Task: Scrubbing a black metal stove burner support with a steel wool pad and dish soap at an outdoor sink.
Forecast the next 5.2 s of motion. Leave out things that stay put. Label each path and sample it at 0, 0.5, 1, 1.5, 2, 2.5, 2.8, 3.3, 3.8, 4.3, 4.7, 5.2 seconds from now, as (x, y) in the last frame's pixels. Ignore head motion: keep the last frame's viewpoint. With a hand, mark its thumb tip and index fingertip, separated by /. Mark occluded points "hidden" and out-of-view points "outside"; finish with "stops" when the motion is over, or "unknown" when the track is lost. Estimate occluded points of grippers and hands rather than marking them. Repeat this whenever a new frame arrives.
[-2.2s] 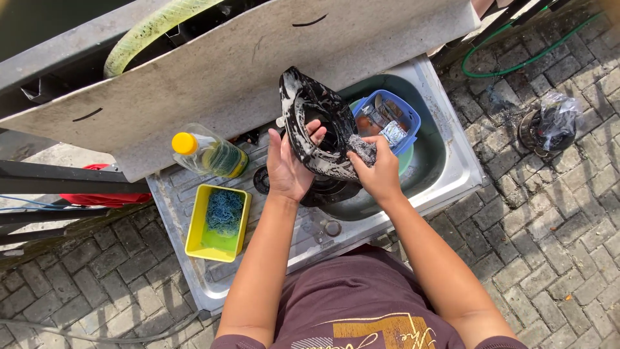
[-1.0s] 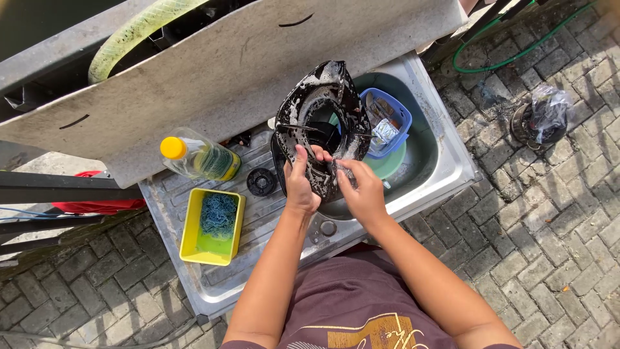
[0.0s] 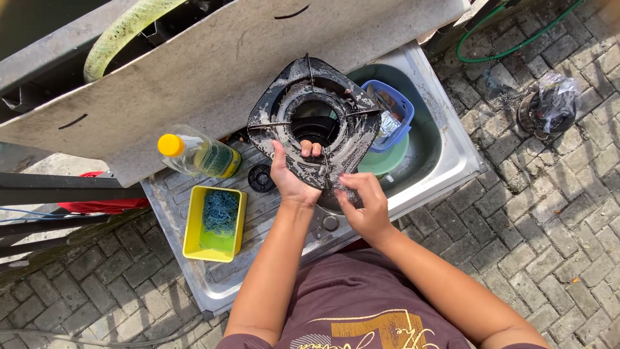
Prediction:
black metal stove burner support: (314, 122) (326, 129) (316, 121) (322, 123) (319, 130) (353, 121) (316, 134) (331, 118) (350, 113) (341, 124) (333, 113) (351, 118)
silver steel wool pad: (341, 185) (380, 145) (337, 175) (376, 152) (376, 153) (359, 168) (347, 178) (331, 174) (352, 159) (335, 162) (331, 182) (349, 134)
left hand: (270, 139)/(300, 148) (283, 143)/(310, 155) (275, 139)/(300, 144) (282, 140)/(308, 150) (280, 148)/(307, 156) (313, 142)/(316, 141) (335, 137)/(329, 121) (293, 145)/(322, 133) (309, 141)/(329, 140) (310, 140)/(322, 151) (305, 128)/(321, 136) (325, 130)/(333, 138)
right hand: (338, 191)/(342, 180) (380, 149)/(383, 137) (343, 171)/(345, 158) (377, 148)/(386, 141) (370, 153)/(377, 144) (387, 148)/(401, 131) (349, 184)/(348, 164) (339, 182)/(334, 168) (343, 175)/(346, 155) (333, 167)/(334, 158) (324, 174)/(326, 166) (346, 142)/(346, 130)

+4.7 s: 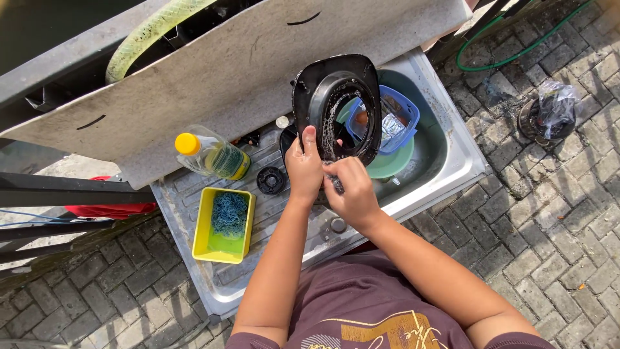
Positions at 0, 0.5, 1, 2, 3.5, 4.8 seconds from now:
black metal stove burner support: (337, 114) (356, 118) (350, 121) (358, 127) (345, 134) (343, 120)
silver steel wool pad: (334, 180) (353, 133) (352, 108) (344, 130) (378, 142) (330, 176)
left hand: (309, 128)/(324, 136) (329, 130)/(336, 139) (323, 118)/(324, 135) (319, 116)/(329, 129) (303, 139)/(318, 138) (298, 130)/(310, 141)
right hand: (327, 173)/(329, 165) (350, 141)/(350, 129) (353, 115)/(353, 107) (356, 125)/(351, 121) (380, 146)/(376, 141) (342, 187)/(340, 174)

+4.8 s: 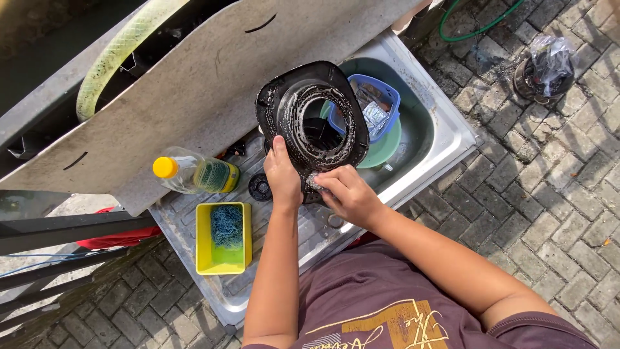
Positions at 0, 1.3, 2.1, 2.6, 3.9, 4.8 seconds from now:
black metal stove burner support: (313, 126) (316, 148) (370, 96) (372, 109) stops
black metal stove burner support: (316, 141) hidden (307, 170) (307, 181) (311, 172) (308, 155)
silver steel wool pad: (315, 181) (388, 94) (328, 143) (295, 171) (323, 172) (273, 143)
left hand: (277, 140)/(292, 149) (257, 160)/(285, 155) (316, 151)/(313, 160) (268, 186)/(272, 190) (283, 170)/(283, 174) (267, 155)/(291, 137)
right hand: (329, 189)/(323, 177) (383, 94)/(392, 83) (375, 140)/(365, 117) (294, 182)/(294, 155) (329, 161)/(318, 161) (285, 154)/(282, 142)

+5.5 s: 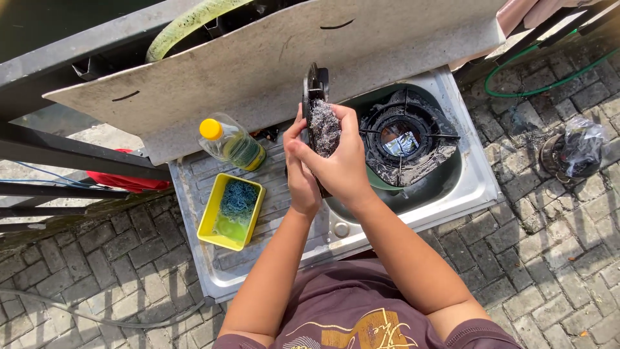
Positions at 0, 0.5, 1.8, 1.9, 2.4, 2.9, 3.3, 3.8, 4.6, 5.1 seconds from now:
black metal stove burner support: (316, 121) (336, 117) (344, 124) (346, 122) (345, 131) (332, 132) (347, 129) (343, 129) (332, 115) (337, 121)
silver steel wool pad: (325, 126) (345, 168) (364, 148) (377, 133) (376, 144) (353, 166) (379, 143) (376, 146) (352, 164) (370, 145)
left hand: (285, 145)/(307, 116) (307, 116)/(320, 115) (324, 167)/(332, 139) (327, 166)/(333, 139) (321, 168)/(328, 144) (316, 170)/(325, 146) (324, 173)/(332, 147) (322, 173)/(329, 146) (308, 159)/(318, 132) (313, 160)/(321, 135)
right hand: (306, 133)/(326, 110) (348, 187)/(343, 161) (366, 151)/(366, 143) (366, 145)/(369, 138) (366, 156)/(368, 146) (357, 166)/(357, 157) (370, 157)/(371, 149) (365, 151)/(374, 148) (356, 172)/(357, 164) (365, 158)/(366, 150)

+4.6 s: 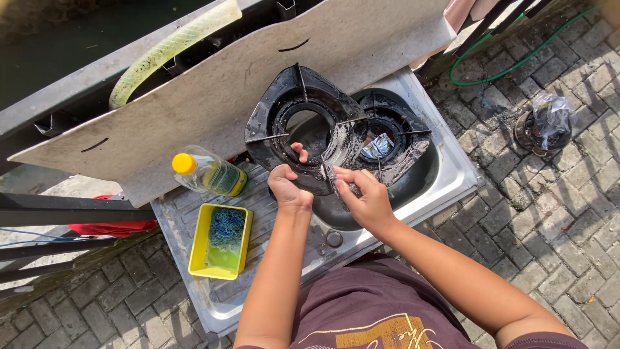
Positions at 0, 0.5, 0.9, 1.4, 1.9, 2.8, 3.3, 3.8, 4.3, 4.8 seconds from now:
black metal stove burner support: (306, 130) (313, 135) (313, 137) (319, 133) (322, 139) (319, 134) (310, 147) (317, 132) (313, 141) (304, 143)
silver steel wool pad: (334, 174) (348, 153) (347, 167) (350, 147) (354, 147) (351, 144) (357, 156) (338, 172) (333, 170) (326, 176)
left hand: (292, 175)/(298, 148) (298, 175)/(302, 150) (296, 178)/(303, 151) (303, 177)/(309, 151) (308, 182)/(316, 156) (303, 181)/(311, 157) (291, 168)/(297, 151) (334, 171)/(320, 151) (294, 171)/(301, 157) (289, 167)/(293, 153)
right hand: (339, 180)/(339, 173) (346, 166)/(345, 158) (351, 160)/(352, 152) (349, 160)/(349, 151) (350, 156)/(352, 150) (346, 156)/(347, 149) (354, 164)/(356, 157) (330, 173)/(339, 161) (338, 170)/(337, 161) (328, 172)/(329, 165)

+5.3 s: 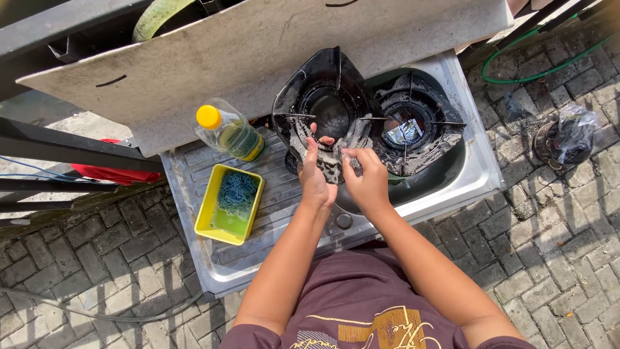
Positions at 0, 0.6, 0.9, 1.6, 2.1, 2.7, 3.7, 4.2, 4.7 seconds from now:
black metal stove burner support: (326, 115) (329, 114) (332, 106) (312, 116) (336, 113) (328, 110) (321, 121) (331, 110) (329, 108)
silver steel wool pad: (349, 155) (388, 135) (400, 131) (353, 155) (361, 135) (351, 147) (364, 154) (368, 146) (342, 155)
left hand: (312, 136)/(317, 122) (302, 133)/(314, 119) (302, 117)/(318, 103) (303, 140)/(297, 123) (322, 142)/(323, 125) (314, 140)/(316, 123) (300, 139)/(304, 122) (306, 128)/(340, 129) (319, 143)/(318, 124)
right hand: (349, 157)/(350, 150) (375, 136)/(377, 126) (399, 129)/(402, 122) (341, 161)/(350, 144) (359, 141)/(362, 135) (348, 144)/(351, 142) (362, 157)/(365, 150) (356, 146)/(364, 134) (347, 155)/(347, 144)

